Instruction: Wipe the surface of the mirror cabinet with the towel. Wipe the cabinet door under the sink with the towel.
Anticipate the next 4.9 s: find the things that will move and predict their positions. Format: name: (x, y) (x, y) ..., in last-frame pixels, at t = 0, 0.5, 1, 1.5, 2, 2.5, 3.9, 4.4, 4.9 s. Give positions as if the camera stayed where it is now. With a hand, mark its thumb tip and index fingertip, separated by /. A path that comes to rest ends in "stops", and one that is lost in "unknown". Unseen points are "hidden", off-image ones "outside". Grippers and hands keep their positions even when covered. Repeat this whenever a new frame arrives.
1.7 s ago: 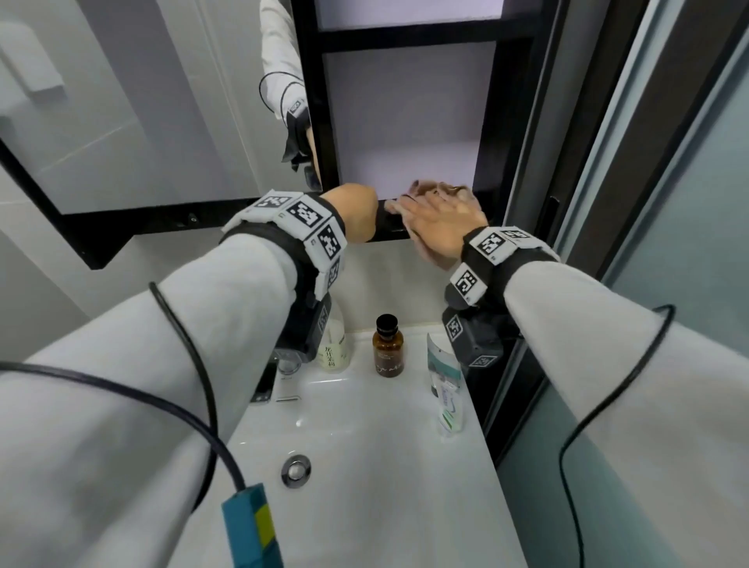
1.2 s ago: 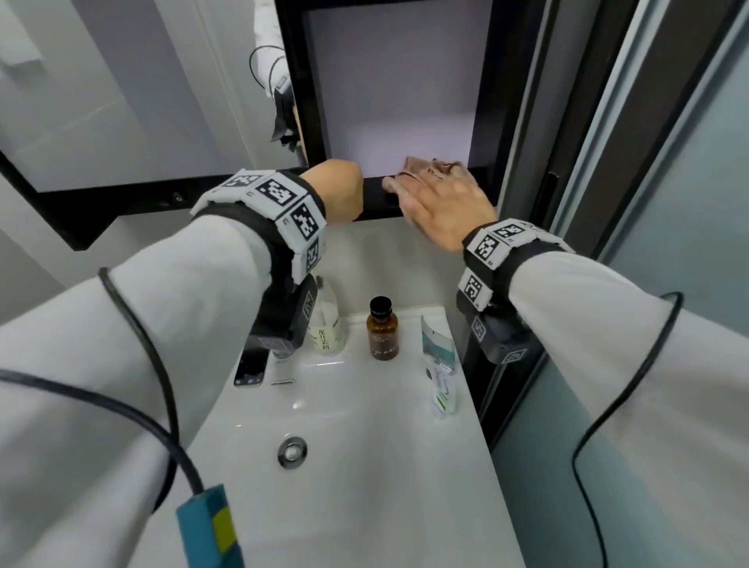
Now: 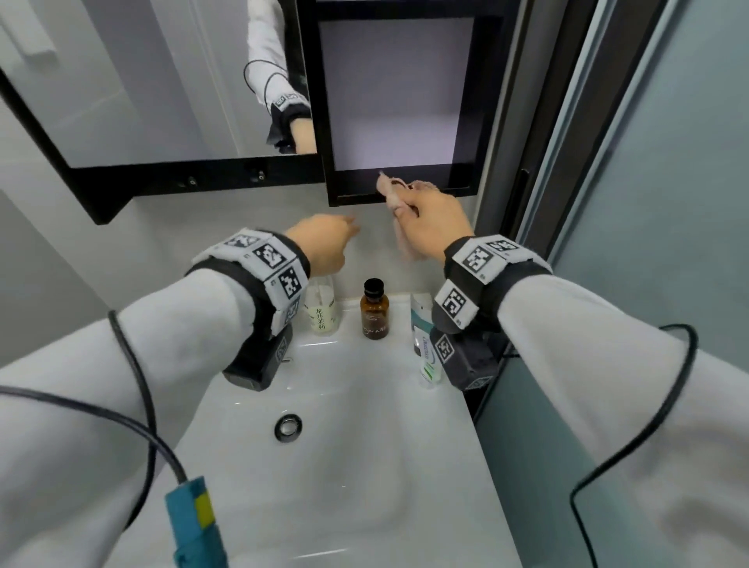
pink towel: (403, 201) (400, 317) (382, 526) outside outside outside outside outside outside
left hand: (330, 244)/(360, 214) (299, 364)/(308, 302) (213, 567)/(222, 453) outside outside outside outside/(337, 559) outside/(337, 556) outside/(341, 563)
right hand: (403, 201)/(389, 189) (389, 303)/(388, 283) (372, 533)/(377, 463) outside outside outside outside/(458, 555) outside/(407, 550) (411, 563)/(444, 555)

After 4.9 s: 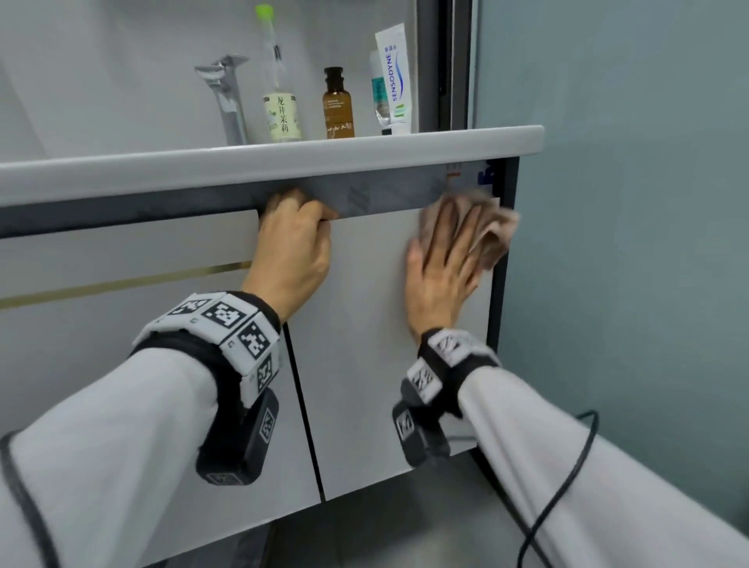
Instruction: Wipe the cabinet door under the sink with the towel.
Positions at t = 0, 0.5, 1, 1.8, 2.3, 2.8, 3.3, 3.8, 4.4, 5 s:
pink towel: (470, 230) (476, 253) (488, 200) (372, 225) (347, 294) (361, 266) (363, 223) (367, 244) (361, 346) (355, 303)
left hand: (321, 216)/(325, 212) (319, 218)/(320, 216) (320, 217)/(320, 218) (317, 210)/(319, 211) (317, 201)/(319, 229) (318, 204)/(321, 216) (319, 207)/(319, 218) (330, 229)/(321, 220) (319, 282)/(314, 229) (297, 365)/(304, 303)
right hand: (416, 238)/(452, 210) (422, 259)/(458, 229) (439, 202)/(469, 175) (317, 273)/(331, 223) (316, 356)/(295, 325) (320, 328)/(311, 301) (323, 295)/(318, 262) (313, 302)/(322, 262) (304, 376)/(310, 335) (313, 336)/(319, 296)

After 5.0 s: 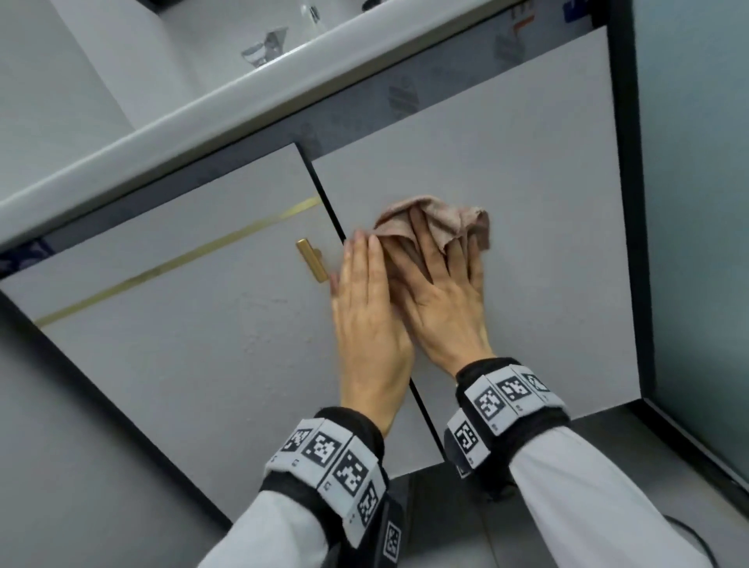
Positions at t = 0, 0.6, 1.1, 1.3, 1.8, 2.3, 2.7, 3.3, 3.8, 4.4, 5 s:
pink towel: (433, 230) (456, 286) (463, 232) (532, 271) (577, 263) (542, 204) (533, 215) (513, 301) (447, 342) (508, 315) (624, 349)
left hand: (378, 305)/(370, 235) (395, 335)/(384, 278) (383, 297)/(383, 245) (388, 299)/(394, 245) (425, 289)/(447, 244) (454, 295)/(468, 242) (450, 294)/(466, 243) (406, 284)/(425, 227) (393, 361)/(410, 307) (419, 367)/(447, 316) (440, 356)/(471, 310)
right hand: (393, 275)/(390, 231) (397, 325)/(415, 273) (401, 258)/(443, 204) (470, 277)/(537, 244) (514, 247)/(567, 225) (481, 211)/(535, 174) (475, 220)/(517, 183) (452, 309)/(511, 271) (382, 377)/(418, 327) (454, 326)/(498, 290) (588, 333)/(588, 318)

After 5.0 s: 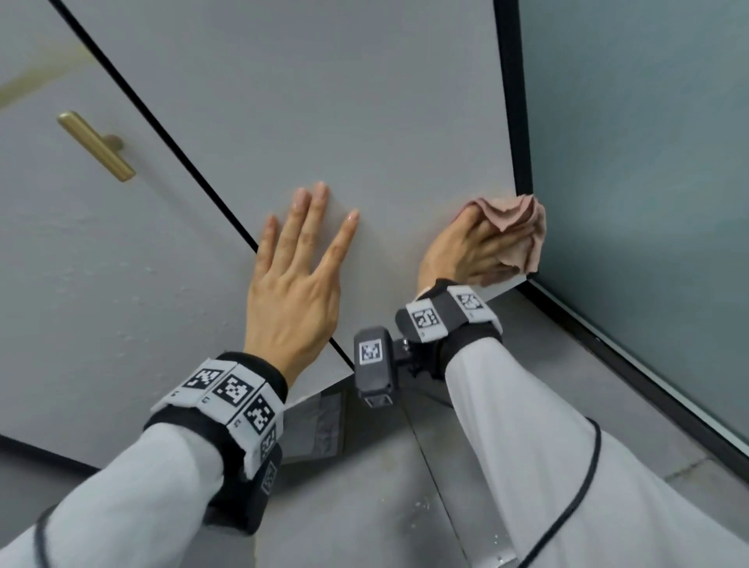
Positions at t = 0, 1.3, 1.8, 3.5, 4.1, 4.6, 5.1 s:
pink towel: (510, 232) (390, 275) (356, 292) (380, 340) (306, 233) (151, 179) outside
left hand: (322, 263)/(347, 204) (310, 292)/(330, 232) (291, 312)/(309, 266) (274, 314)/(294, 248) (229, 325)/(241, 256) (92, 273)/(74, 205) outside
right hand: (477, 220)/(479, 206) (327, 300)/(366, 257) (316, 339)/(315, 293) (336, 347)/(371, 334) (284, 288)/(257, 234) (163, 265)/(134, 200) outside

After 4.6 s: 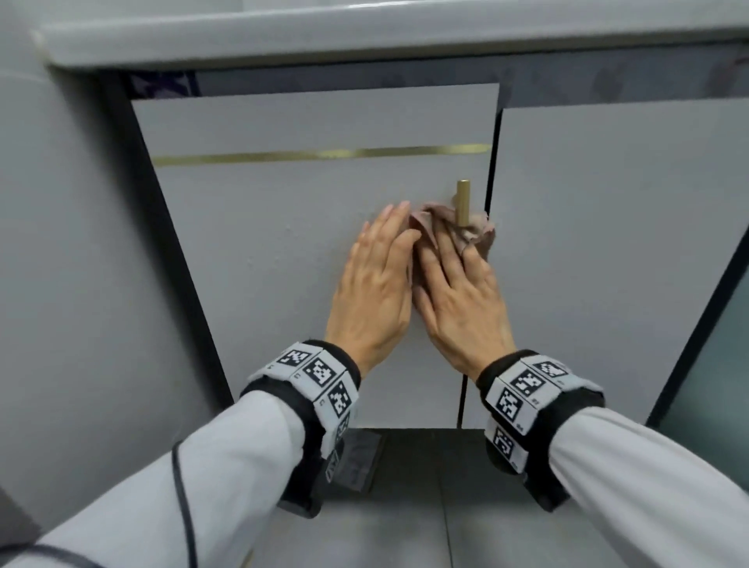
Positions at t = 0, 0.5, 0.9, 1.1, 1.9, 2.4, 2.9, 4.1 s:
pink towel: (452, 230) (436, 108) (416, 107) (390, 226) (345, 169) (292, 149) (217, 148) (223, 212)
left hand: (396, 272)/(411, 227) (333, 150)/(324, 85) (299, 141)/(301, 88) (303, 144)/(302, 87) (196, 170)/(178, 95) (208, 238)/(177, 165) (203, 247)/(156, 190) (204, 279)/(162, 255)
right hand: (419, 285)/(427, 235) (369, 152)/(405, 91) (365, 142)/(387, 81) (363, 257)/(362, 212) (339, 206)/(345, 179) (299, 191)/(297, 162) (224, 203)/(195, 167) (254, 270)/(219, 240)

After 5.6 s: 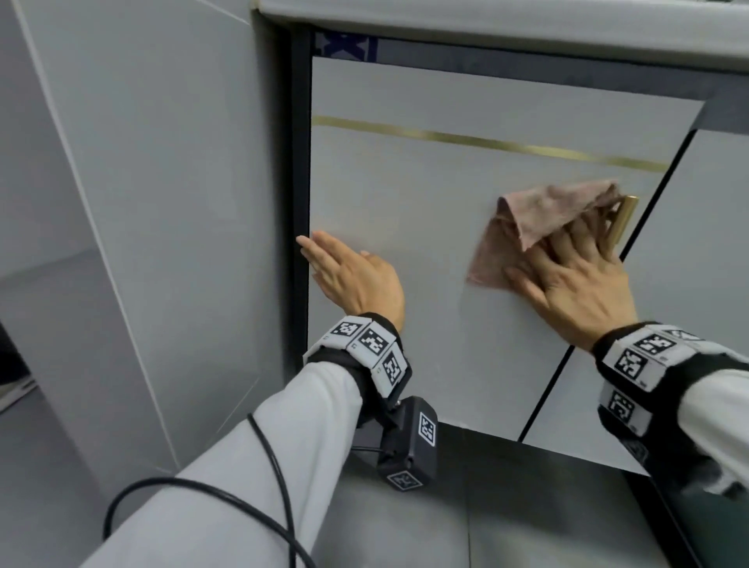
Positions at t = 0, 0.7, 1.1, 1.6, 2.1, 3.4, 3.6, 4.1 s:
pink towel: (541, 227) (421, 278) (329, 260) (305, 263) (295, 281) (438, 373) (476, 328) (517, 285)
left hand: (357, 253)/(308, 235) (318, 286)/(284, 256) (303, 303)/(278, 259) (309, 329)/(286, 297) (302, 350)/(290, 323) (351, 323)/(322, 290) (354, 322)/(321, 293) (372, 334)/(338, 304)
right hand: (514, 264)/(522, 230) (428, 293)/(404, 267) (363, 282)/(332, 262) (348, 286)/(320, 281) (330, 312)/(296, 292) (459, 384)/(436, 364) (490, 346)/(470, 320) (501, 330)/(494, 289)

